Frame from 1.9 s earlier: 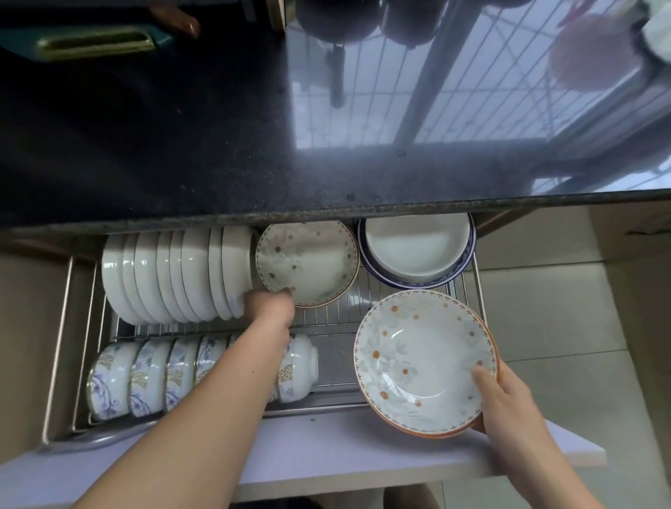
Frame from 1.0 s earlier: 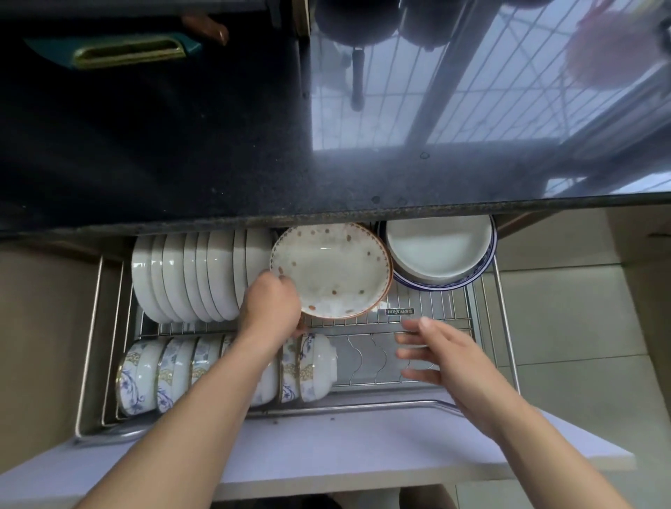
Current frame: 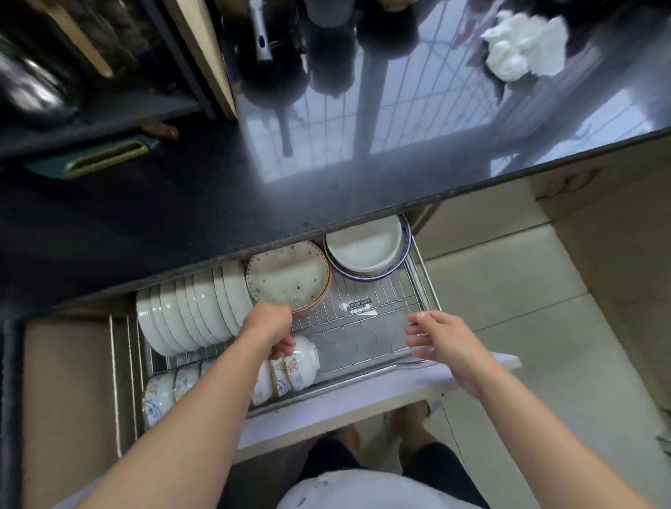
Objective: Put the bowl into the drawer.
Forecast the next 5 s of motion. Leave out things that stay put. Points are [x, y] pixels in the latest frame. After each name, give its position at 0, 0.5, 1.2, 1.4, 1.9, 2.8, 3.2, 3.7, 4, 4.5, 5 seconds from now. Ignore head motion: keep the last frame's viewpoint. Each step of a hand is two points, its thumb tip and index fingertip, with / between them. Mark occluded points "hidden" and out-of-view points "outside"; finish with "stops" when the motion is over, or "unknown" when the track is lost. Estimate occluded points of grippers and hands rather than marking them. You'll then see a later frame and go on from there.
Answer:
left hand: [280, 307]/[284, 330] outside outside outside outside outside outside outside outside outside outside
right hand: [415, 317]/[405, 325] outside outside outside outside outside outside outside outside outside outside

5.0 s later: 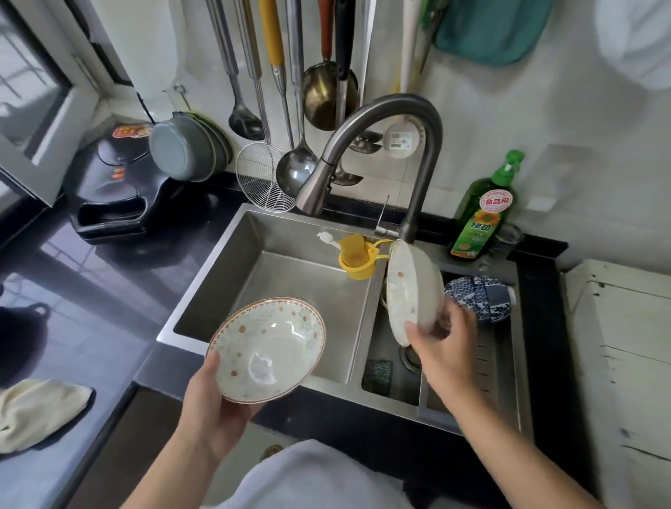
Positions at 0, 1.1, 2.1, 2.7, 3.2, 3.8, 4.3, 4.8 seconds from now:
right hand: [407, 325]/[429, 296] outside unknown

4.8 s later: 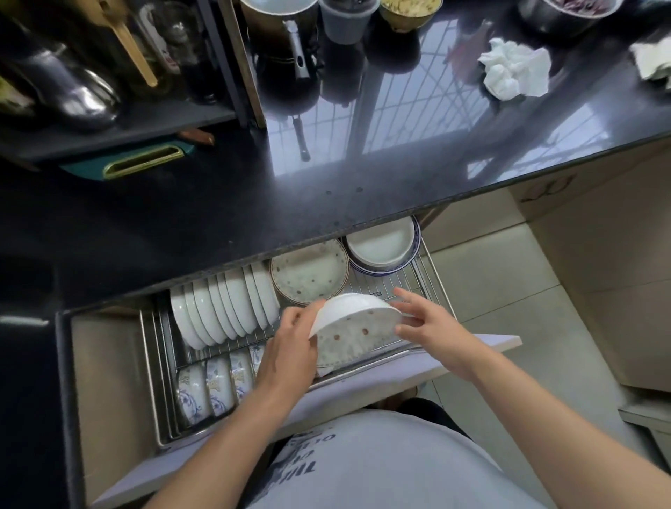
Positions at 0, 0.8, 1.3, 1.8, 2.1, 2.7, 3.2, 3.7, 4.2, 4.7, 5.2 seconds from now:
white orange-dotted bowl: [354, 330] [310, 272] [308, 270] [305, 262] stops
left hand: [312, 331]/[324, 297] [306, 308]/[301, 290] [292, 289]/[302, 304] [334, 302]/[336, 315] [508, 268]/[512, 279] outside outside outside outside outside outside
right hand: [393, 327]/[391, 287] [427, 335]/[417, 324] [448, 348]/[435, 339] [448, 331]/[437, 329] [546, 307]/[530, 304] outside outside outside outside outside outside

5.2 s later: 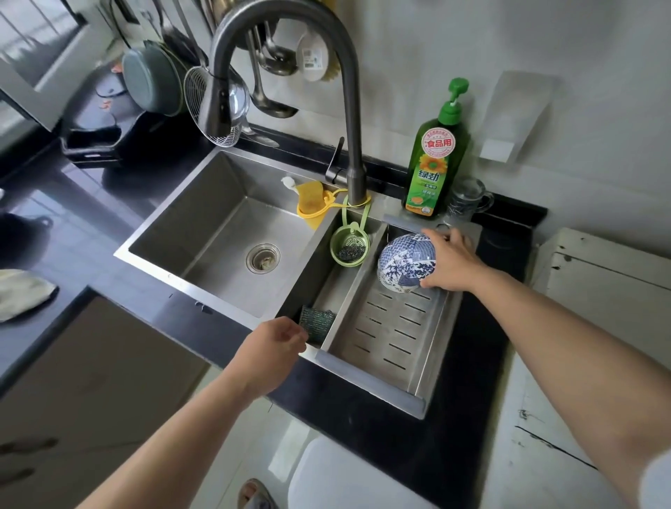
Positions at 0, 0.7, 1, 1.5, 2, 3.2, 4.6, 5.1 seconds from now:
small blue patterned bowl: [430, 258] [469, 261] [358, 359] [302, 360] [280, 360] outside outside outside
small blue patterned bowl: [415, 259] [415, 259] [415, 259] [433, 263] [418, 261] outside outside outside
left hand: [298, 339]/[308, 340] [320, 349]/[327, 357] [323, 333]/[369, 346] [266, 338]/[310, 337] [239, 339]/[284, 338] outside outside outside
right hand: [419, 287]/[424, 230] [440, 266]/[472, 237] [357, 371]/[375, 331] [422, 294]/[445, 238] [420, 290]/[424, 229] outside outside outside

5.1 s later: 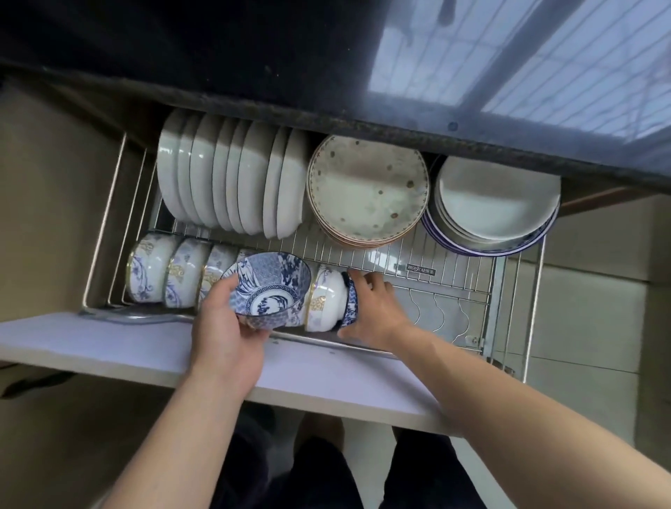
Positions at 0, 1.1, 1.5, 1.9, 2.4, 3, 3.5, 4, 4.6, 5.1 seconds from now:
small blue patterned bowl: [268, 289] [421, 320] [395, 312] [379, 308] [389, 311] stops
left hand: [245, 276]/[259, 268] [325, 314]/[324, 285] [320, 303]/[322, 282] [298, 318]/[300, 296] [307, 341]/[308, 318] unknown
right hand: [339, 332]/[350, 268] [426, 325]/[436, 303] [376, 316]/[399, 284] [366, 313]/[385, 284] [499, 346]/[499, 329] unknown

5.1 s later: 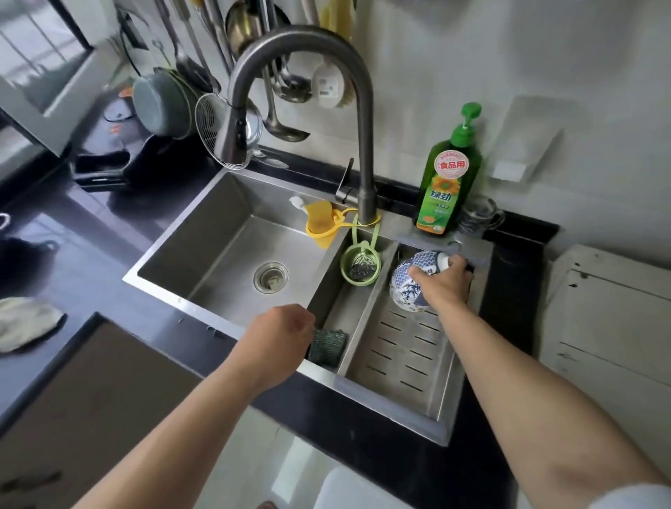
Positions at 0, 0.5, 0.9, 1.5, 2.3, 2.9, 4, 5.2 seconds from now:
small blue patterned bowl: [431, 273] [384, 379] [307, 374] [275, 373] outside hidden outside outside
small blue patterned bowl: [410, 283] [410, 283] [416, 281] [422, 267] outside outside outside outside
left hand: [304, 323]/[316, 328] [411, 435]/[388, 321] [338, 404]/[302, 337] [306, 396]/[261, 336] outside unknown
right hand: [413, 268]/[449, 259] [394, 363]/[369, 353] [398, 302]/[416, 287] [406, 286]/[436, 248] outside/[196, 503] unknown

